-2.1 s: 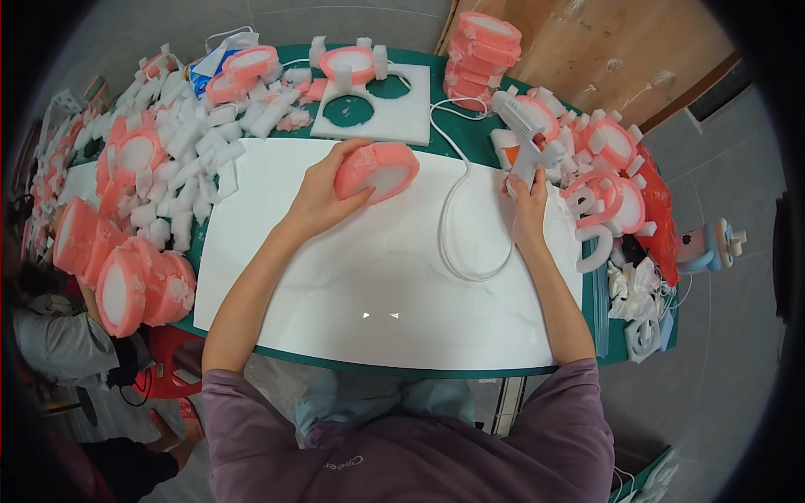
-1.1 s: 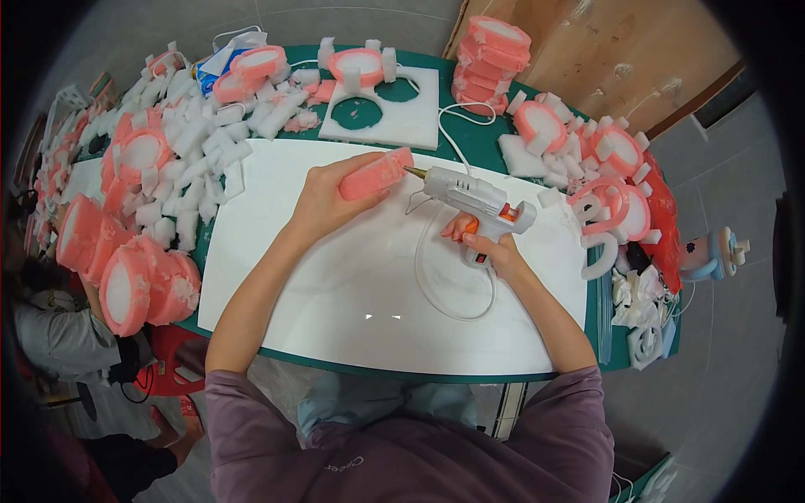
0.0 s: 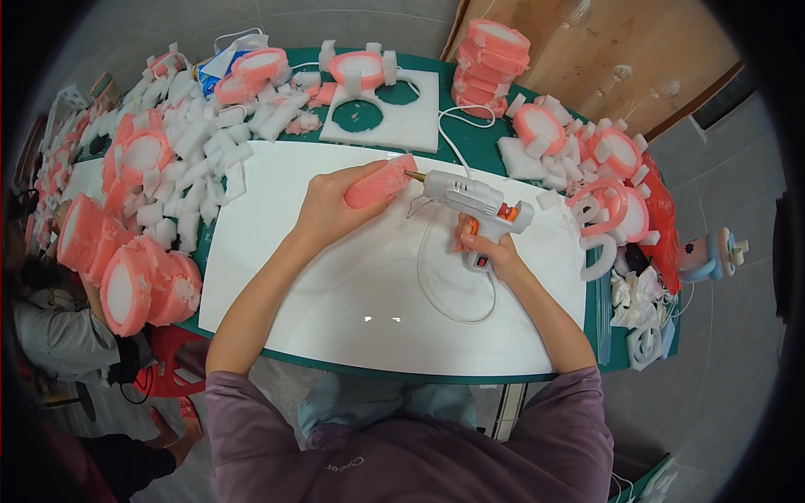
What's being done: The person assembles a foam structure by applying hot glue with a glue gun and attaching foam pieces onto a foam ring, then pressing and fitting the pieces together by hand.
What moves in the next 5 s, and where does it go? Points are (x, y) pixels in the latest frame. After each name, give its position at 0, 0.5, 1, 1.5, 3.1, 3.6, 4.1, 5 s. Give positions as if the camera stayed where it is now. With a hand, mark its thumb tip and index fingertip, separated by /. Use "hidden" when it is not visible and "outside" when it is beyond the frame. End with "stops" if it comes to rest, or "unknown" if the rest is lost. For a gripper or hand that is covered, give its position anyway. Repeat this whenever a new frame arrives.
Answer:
pink foam ring with white center: (380, 182) (360, 162) (366, 165) (385, 173) (386, 155) (372, 150) (375, 158) (385, 180)
white hot glue gun with orange trigger: (477, 204) (468, 206) (489, 186) (517, 162) (517, 155) stops
small white foam piece: (235, 181) (235, 181) (235, 181) (235, 181) (235, 181) (235, 175) (237, 226) (422, 196)
left hand: (384, 201)/(383, 163) (369, 188)/(366, 147) (367, 185)/(362, 143) (382, 187)/(370, 153) (383, 173)/(369, 146) (367, 166)/(351, 140) (370, 169)/(358, 148) (367, 200)/(389, 172)
right hand: (462, 240)/(463, 235) (455, 244)/(456, 241) (473, 211)/(469, 201) (501, 179)/(509, 173) (359, 263)/(355, 246) (242, 201)/(238, 188) (249, 239)/(248, 217) (429, 203)/(433, 194)

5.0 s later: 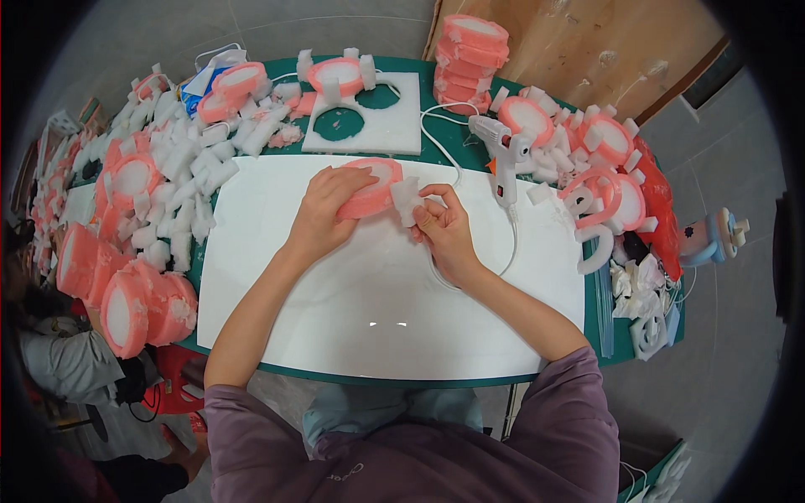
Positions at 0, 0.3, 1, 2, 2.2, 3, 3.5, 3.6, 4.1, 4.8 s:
pink foam ring with white center: (369, 187) (372, 191) (370, 195) (373, 202) (376, 230) (377, 245) (380, 249) (380, 250) (381, 246) (371, 242)
small white foam piece: (406, 201) (405, 201) (409, 205) (407, 201) (413, 202) (399, 203) (397, 203) (397, 204) (396, 197) (387, 197)
left hand: (353, 208)/(372, 179) (357, 215)/(376, 183) (355, 220)/(382, 190) (371, 216)/(376, 185) (379, 226)/(378, 185) (376, 251)/(371, 201) (366, 292)/(382, 201) (365, 292)/(381, 202) (371, 289)/(386, 196) (362, 257)/(369, 170)
right hand: (414, 208)/(419, 198) (412, 208)/(417, 197) (409, 217)/(415, 201) (411, 222)/(416, 192) (410, 239)/(416, 191) (402, 219)/(398, 198) (402, 223)/(399, 196) (399, 229)/(397, 198) (382, 269)/(401, 186) (380, 286)/(395, 185)

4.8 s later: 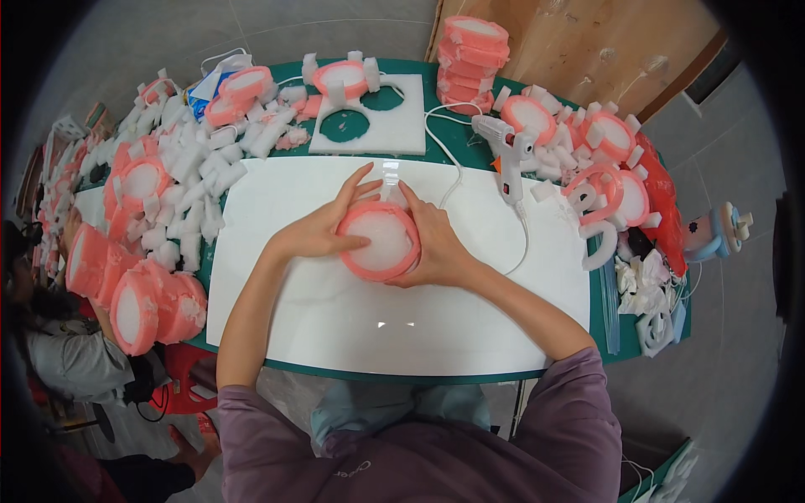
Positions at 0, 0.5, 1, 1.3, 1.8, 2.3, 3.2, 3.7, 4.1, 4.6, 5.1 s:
left hand: (370, 255)/(376, 171) (378, 255)/(383, 198) (384, 250)/(381, 200) (383, 249)/(380, 202) (383, 250)/(382, 200) (384, 249)/(379, 198) (384, 248)/(371, 208) stops
right hand: (388, 283)/(402, 185) (389, 295)/(399, 190) (395, 289)/(394, 192) (391, 291)/(397, 193) (390, 290)/(393, 200) (391, 289)/(395, 196) (390, 291)/(398, 193) (389, 289)/(395, 200) (388, 287)/(394, 199) (389, 289)/(399, 189) (388, 288)/(391, 196)

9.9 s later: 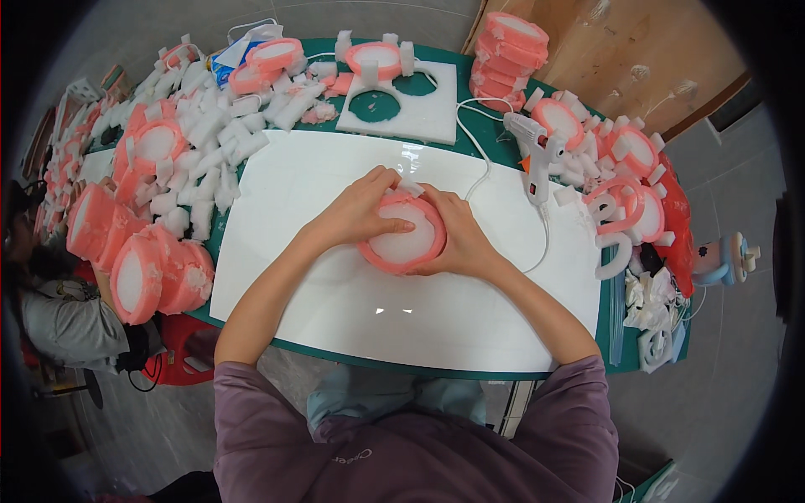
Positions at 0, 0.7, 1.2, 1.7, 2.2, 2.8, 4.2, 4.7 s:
left hand: (409, 231)/(397, 188) (406, 221)/(400, 186) (401, 204)/(399, 187) stops

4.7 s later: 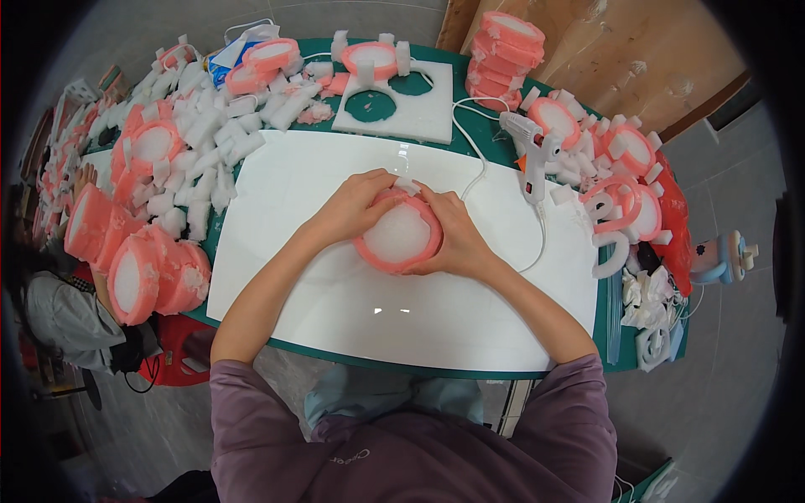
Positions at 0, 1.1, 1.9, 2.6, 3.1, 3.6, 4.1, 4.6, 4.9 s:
pink foam ring with white center: (399, 231) (392, 180) (396, 174) (401, 167) (402, 167) (402, 167) (403, 167) (403, 167) (405, 173)
white hot glue gun with orange trigger: (532, 147) (532, 147) (533, 147) (507, 195) (495, 205) (487, 209) (488, 212) (500, 205) (537, 168)
small white foam piece: (407, 186) hidden (365, 137) (387, 126) (388, 125) (388, 124) (388, 124) (389, 124) (395, 129)
left hand: (395, 201)/(397, 188) (384, 178)/(380, 146) (393, 211)/(402, 190) (384, 172)/(369, 148) (390, 191)/(379, 158) (391, 192)/(380, 160) (390, 191)/(379, 159) (389, 191)/(379, 159) (392, 198)/(382, 164)
right hand: (402, 275)/(416, 186) (524, 160)/(551, 134) (526, 182)/(535, 167) (510, 222)/(496, 216) (497, 233)/(493, 227) (490, 236)/(489, 226) (490, 241)/(489, 220) (499, 231)/(493, 219) (527, 194)/(527, 187)

